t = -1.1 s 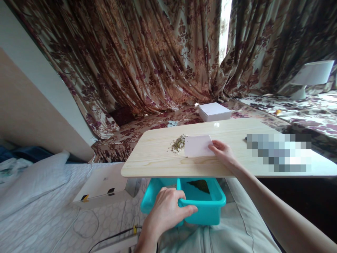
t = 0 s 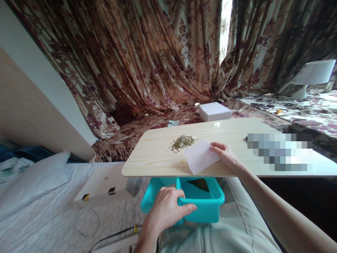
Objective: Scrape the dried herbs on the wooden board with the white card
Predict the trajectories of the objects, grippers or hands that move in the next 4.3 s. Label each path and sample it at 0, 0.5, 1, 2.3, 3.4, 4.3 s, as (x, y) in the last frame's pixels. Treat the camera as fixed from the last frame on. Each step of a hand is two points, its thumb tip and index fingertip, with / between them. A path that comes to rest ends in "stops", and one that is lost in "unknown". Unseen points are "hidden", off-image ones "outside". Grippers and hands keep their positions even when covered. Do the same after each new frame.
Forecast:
white plastic scraper card: (202, 157) (203, 145) (200, 149) (204, 142) (193, 144) (190, 146)
turquoise divided plastic bin: (184, 200) (184, 199) (184, 200) (197, 202) (192, 203) (187, 201)
left hand: (193, 205)/(185, 203) (193, 205)/(185, 203) (193, 205)/(185, 203) (204, 212)/(197, 207) (198, 213)/(191, 208) (192, 210)/(188, 208)
right hand: (211, 148)/(208, 149) (213, 142)/(210, 142) (210, 146)/(207, 145) (213, 143)/(213, 142) (201, 143)/(202, 143) (199, 146)/(198, 146)

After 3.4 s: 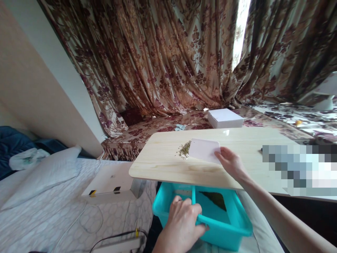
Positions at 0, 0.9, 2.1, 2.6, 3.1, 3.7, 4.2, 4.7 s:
white plastic scraper card: (204, 151) (200, 153) (203, 151) (215, 146) (214, 147) stops
turquoise divided plastic bin: (201, 214) (195, 212) (195, 208) (189, 207) stops
left hand: (207, 227)/(200, 220) (201, 223)/(196, 219) (198, 226)/(194, 218) (193, 227)/(191, 218) (195, 224)/(187, 214) stops
right hand: (213, 152)/(214, 152) (210, 154)/(208, 153) (213, 153)/(213, 153) (226, 148)/(224, 146) (225, 148)/(222, 147) stops

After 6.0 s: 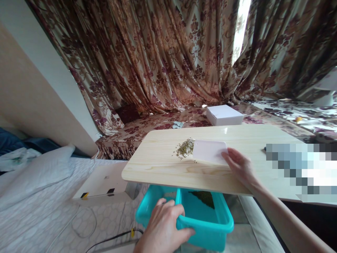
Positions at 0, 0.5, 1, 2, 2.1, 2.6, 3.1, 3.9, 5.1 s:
white plastic scraper card: (210, 152) (209, 162) (222, 147) (213, 146) (213, 146) (215, 148) (211, 151) (212, 153) (203, 157)
right hand: (222, 153)/(220, 152) (220, 162)/(220, 163) (235, 149)/(233, 148) (223, 146)/(222, 145) (223, 146)/(221, 145) (226, 148)/(224, 147) (222, 149)/(220, 148) (223, 152)/(221, 151) (213, 155)/(214, 157)

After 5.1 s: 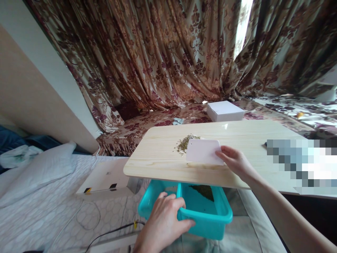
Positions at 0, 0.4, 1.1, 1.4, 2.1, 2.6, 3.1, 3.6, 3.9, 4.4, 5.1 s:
white plastic scraper card: (204, 152) (203, 166) (218, 145) (211, 149) (199, 165) (219, 145) (214, 141) (206, 140) (209, 141) (210, 145) (220, 133)
turquoise divided plastic bin: (186, 209) (186, 208) (207, 216) (208, 217) (208, 216) (206, 216) (189, 211) (183, 208) (187, 209) (185, 207) (185, 205)
left hand: (190, 222)/(183, 216) (189, 222)/(183, 217) (219, 236)/(208, 221) (218, 236)/(208, 222) (218, 235)/(206, 220) (214, 235)/(201, 224) (196, 223)/(187, 219) (190, 219)/(182, 217) (194, 220)/(185, 217) (193, 221)/(187, 215) (192, 224)/(186, 213)
right hand: (214, 150)/(214, 152) (214, 160)/(213, 162) (229, 146)/(229, 147) (222, 150)/(223, 151) (212, 166)/(213, 167) (231, 147)/(231, 146) (225, 143)/(224, 141) (215, 141)/(214, 140) (218, 143)/(218, 142) (221, 147)/(219, 146) (229, 134)/(229, 133)

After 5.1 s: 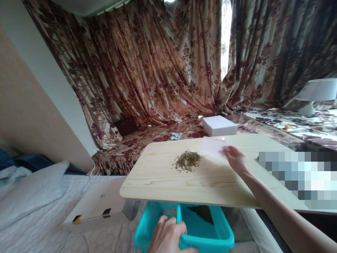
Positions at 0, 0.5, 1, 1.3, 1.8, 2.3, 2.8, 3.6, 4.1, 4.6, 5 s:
white plastic scraper card: (214, 148) (212, 150) (216, 157) (209, 162) (206, 162) (211, 161) (210, 162) stops
left hand: outside/(186, 239) (192, 246)/(186, 237) (192, 251)/(186, 239) (194, 250)/(187, 242) (193, 248)/(186, 244) (193, 252)/(187, 245) stops
right hand: (223, 149)/(222, 147) (220, 152)/(219, 152) (225, 160)/(225, 159) (221, 164)/(220, 164) (216, 164)/(216, 165) (222, 163)/(220, 163) stops

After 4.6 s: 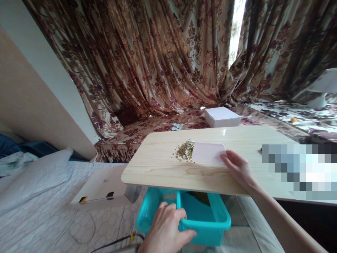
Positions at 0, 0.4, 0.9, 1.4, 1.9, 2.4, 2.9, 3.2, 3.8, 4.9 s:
white plastic scraper card: (209, 154) (211, 152) (210, 154) (207, 154) (207, 155) (207, 155) (206, 162) (204, 157) (200, 162) (210, 153)
turquoise divided plastic bin: (184, 216) (184, 215) (184, 216) (184, 215) (184, 217) (182, 216) (179, 215) (178, 215) (175, 214) (199, 221)
left hand: (192, 233)/(186, 225) (191, 233)/(186, 225) (192, 233)/(186, 227) (192, 233)/(186, 224) (191, 235)/(185, 225) (188, 233)/(182, 226) (181, 228)/(178, 223) (181, 228)/(176, 225) (180, 227)/(174, 223) (205, 244)/(198, 231)
right hand: (221, 155)/(219, 154) (222, 155)/(221, 154) (220, 155)/(220, 154) (219, 155)/(218, 155) (218, 156)/(216, 155) (219, 156)/(217, 156) (218, 161)/(216, 161) (214, 157)/(214, 158) (211, 161)/(210, 162) (220, 152)/(220, 152)

